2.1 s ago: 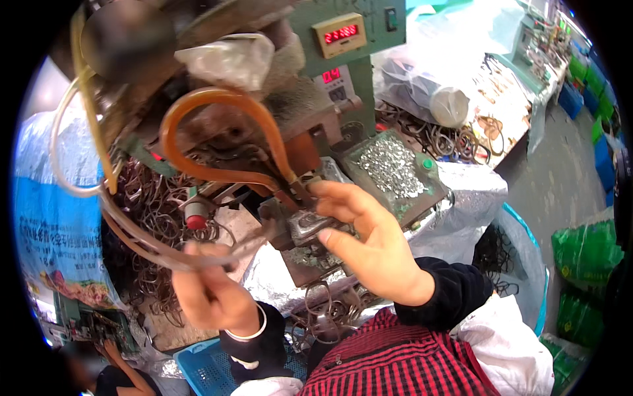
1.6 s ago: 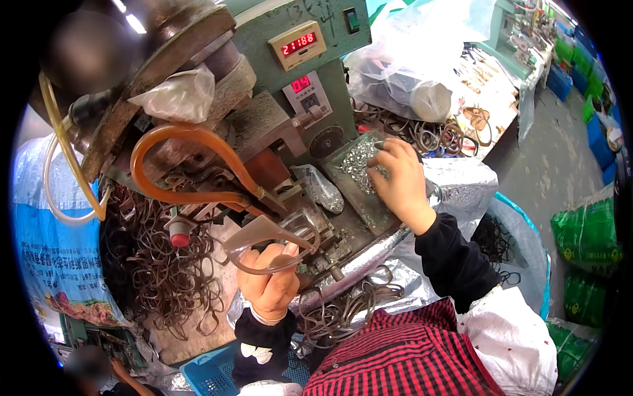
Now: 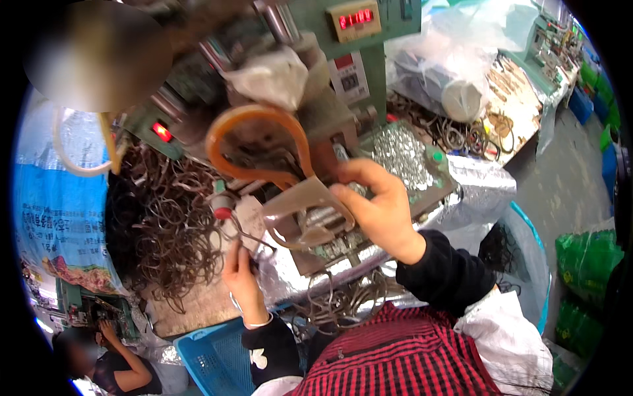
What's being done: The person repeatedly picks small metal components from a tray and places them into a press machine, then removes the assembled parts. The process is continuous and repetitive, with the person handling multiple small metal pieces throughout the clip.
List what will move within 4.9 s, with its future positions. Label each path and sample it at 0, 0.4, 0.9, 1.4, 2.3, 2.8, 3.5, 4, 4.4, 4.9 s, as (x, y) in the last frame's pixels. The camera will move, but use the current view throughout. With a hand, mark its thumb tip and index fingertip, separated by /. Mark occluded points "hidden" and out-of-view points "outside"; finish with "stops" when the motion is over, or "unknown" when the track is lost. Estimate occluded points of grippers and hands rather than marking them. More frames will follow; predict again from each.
brown plastic eyeglass frame: (240, 236) (170, 218) (288, 220) (374, 184) (363, 207) (363, 207) hidden hidden hidden hidden
brown plastic eyeglass frame: hidden hidden hidden hidden (188, 199) (229, 229) (305, 216) (335, 207) (331, 212) (331, 212)
left hand: (241, 249)/(236, 238) (198, 229)/(179, 211) (308, 235)/(317, 231) (328, 246)/(333, 230) (198, 212)/(194, 209) (226, 239)/(222, 229) (309, 237)/(328, 223) (317, 238)/(328, 227) (168, 236)/(164, 230) (161, 197)/(158, 197)
right hand: (335, 191)/(333, 176) (324, 202)/(322, 168) (401, 167)/(405, 159) (404, 151)/(406, 144) (443, 189)/(439, 180) (331, 192)/(333, 164) (401, 171)/(403, 161) (413, 148)/(413, 143) (406, 165)/(406, 156) (451, 187)/(451, 181)

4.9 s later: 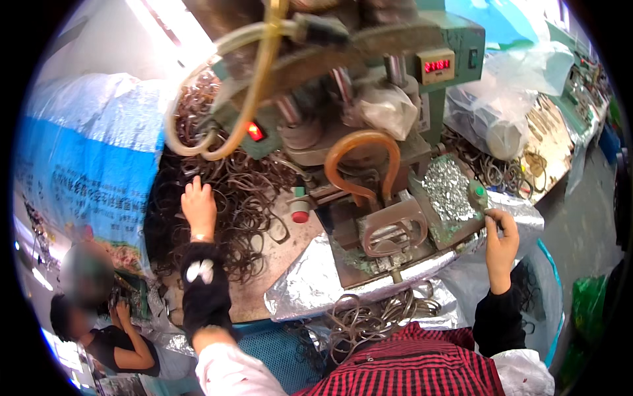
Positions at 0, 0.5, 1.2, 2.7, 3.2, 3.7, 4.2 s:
brown plastic eyeglass frame: hidden (286, 230) (379, 229) (384, 231) (384, 231) hidden hidden
brown plastic eyeglass frame: hidden hidden hidden (282, 238) (273, 231) (306, 238) (357, 235)
left hand: (209, 191)/(206, 191) (281, 227)/(279, 226) (363, 243)/(379, 238) (285, 244)/(286, 236) (274, 244)/(268, 230) (317, 249)/(322, 232) (366, 246)/(387, 237)
right hand: (488, 219)/(488, 213) (395, 209)/(397, 190) (445, 204)/(449, 193) (478, 222)/(479, 214) (394, 210)/(396, 189) (404, 221)/(397, 188) (451, 186)/(455, 183)

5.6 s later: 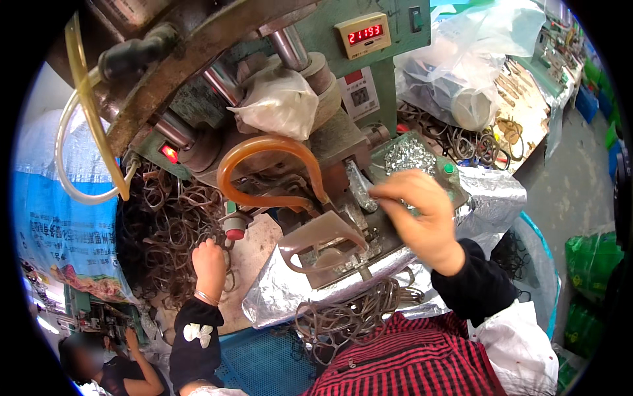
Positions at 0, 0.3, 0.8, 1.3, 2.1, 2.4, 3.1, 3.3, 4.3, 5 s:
brown plastic eyeglass frame: hidden hidden hidden (191, 218) (226, 270) (318, 225) (323, 241) (324, 239) (324, 239) hidden
brown plastic eyeglass frame: hidden hidden hidden hidden hidden (250, 263) (250, 263) (250, 263) (241, 241) (194, 259)
left hand: (217, 253)/(217, 253) (232, 252)/(222, 247) (214, 203)/(207, 205) (211, 232)/(213, 215) (225, 274)/(215, 264) (320, 252)/(333, 239) (328, 252)/(336, 243) (293, 281)/(294, 270) (238, 248)/(230, 234) (231, 261)/(214, 239)
right hand: (386, 201)/(381, 188) (349, 208)/(348, 176) (359, 215)/(352, 181) (413, 196)/(407, 183) (432, 200)/(437, 189) (413, 184)/(416, 180) (394, 179)/(392, 171) (408, 171)/(405, 163) (368, 195)/(363, 186) (346, 246)/(335, 186)

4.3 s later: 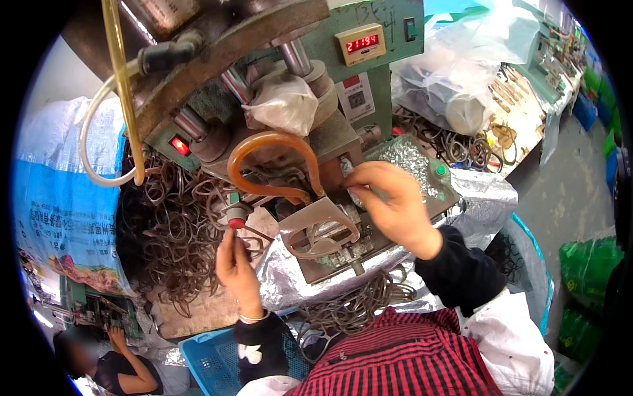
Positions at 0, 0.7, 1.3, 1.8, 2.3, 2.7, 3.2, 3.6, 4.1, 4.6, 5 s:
brown plastic eyeglass frame: (240, 236) (201, 245) (306, 235) (311, 232) (319, 235) (319, 235) (319, 235) hidden hidden hidden hidden
brown plastic eyeglass frame: hidden hidden hidden hidden hidden (202, 242) (203, 241) (264, 246) (321, 226) stops
left hand: (237, 243)/(230, 229) (233, 250)/(218, 229) (309, 246)/(324, 241) (305, 258)/(309, 248) (239, 252)/(232, 259) (210, 243)/(207, 245) (210, 256)/(195, 237) (272, 251)/(273, 238) (311, 244)/(326, 242) (257, 285)/(252, 276) (192, 226)/(194, 222)
right hand: (362, 193)/(358, 185) (341, 239)/(331, 183) (410, 169)/(415, 163) (395, 173)/(392, 165) (406, 178)/(403, 170) (426, 202)/(421, 195) (339, 206)/(340, 178) (357, 221)/(343, 190) (412, 169)/(415, 165) (416, 170)/(414, 166) (398, 178)/(400, 170)

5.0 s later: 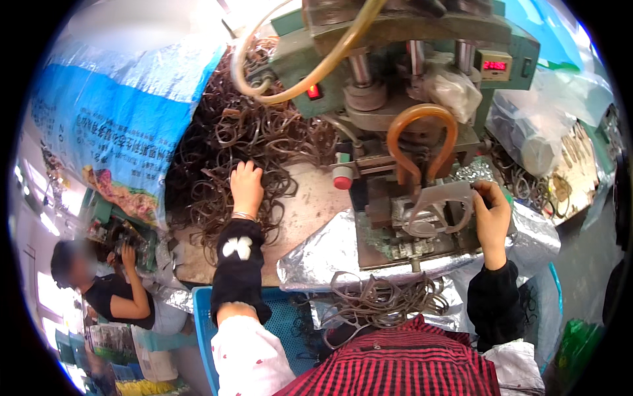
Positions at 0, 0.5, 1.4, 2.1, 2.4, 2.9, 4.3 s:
brown plastic eyeglass frame: hidden hidden (379, 202) (377, 213) (417, 221) (417, 221) hidden
brown plastic eyeglass frame: hidden hidden hidden hidden hidden (294, 202) (376, 215)
left hand: (255, 178)/(258, 175) (260, 179)/(267, 168) (394, 226)/(416, 217) (385, 236)/(405, 227) (256, 215)/(256, 205) (305, 208)/(302, 208) (393, 228)/(414, 226)
right hand: (473, 194)/(475, 187) (467, 211)/(468, 202) (467, 207)/(471, 193) (460, 181)/(461, 173) (488, 189)/(490, 186) (506, 221)/(506, 213) (480, 194)/(486, 193)

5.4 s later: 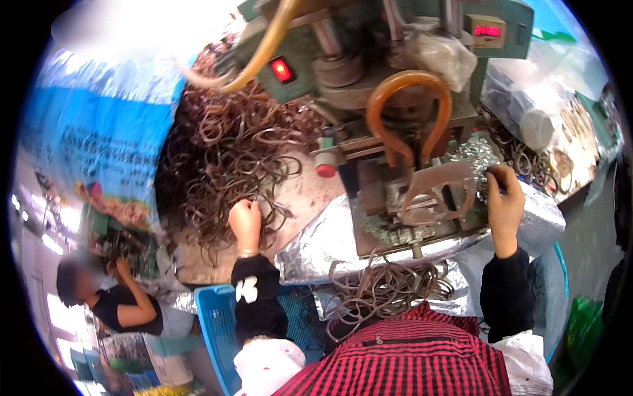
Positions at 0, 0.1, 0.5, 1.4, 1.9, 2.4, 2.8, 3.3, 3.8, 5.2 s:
brown plastic eyeglass frame: (255, 201) (263, 195) (274, 184) (391, 199) (387, 208) (390, 200) (393, 206) (432, 200) (432, 200) hidden
brown plastic eyeglass frame: hidden hidden hidden hidden hidden hidden hidden hidden (293, 188) (389, 206)
left hand: (258, 201)/(253, 206) (263, 193)/(260, 199) (267, 190)/(266, 183) (390, 215)/(414, 211) (394, 217)/(413, 213) (392, 215)/(412, 212) (395, 218)/(416, 216) (344, 229)/(352, 216) (286, 188)/(280, 187) (392, 219)/(413, 218)
right hand: (493, 176)/(494, 171) (499, 189)/(499, 181) (427, 180)/(434, 155) (480, 178)/(485, 173) (480, 173)/(484, 168) (486, 188)/(491, 185) (513, 166)/(506, 166) (497, 168)/(492, 164) (497, 194)/(498, 187) (481, 172)/(484, 167)

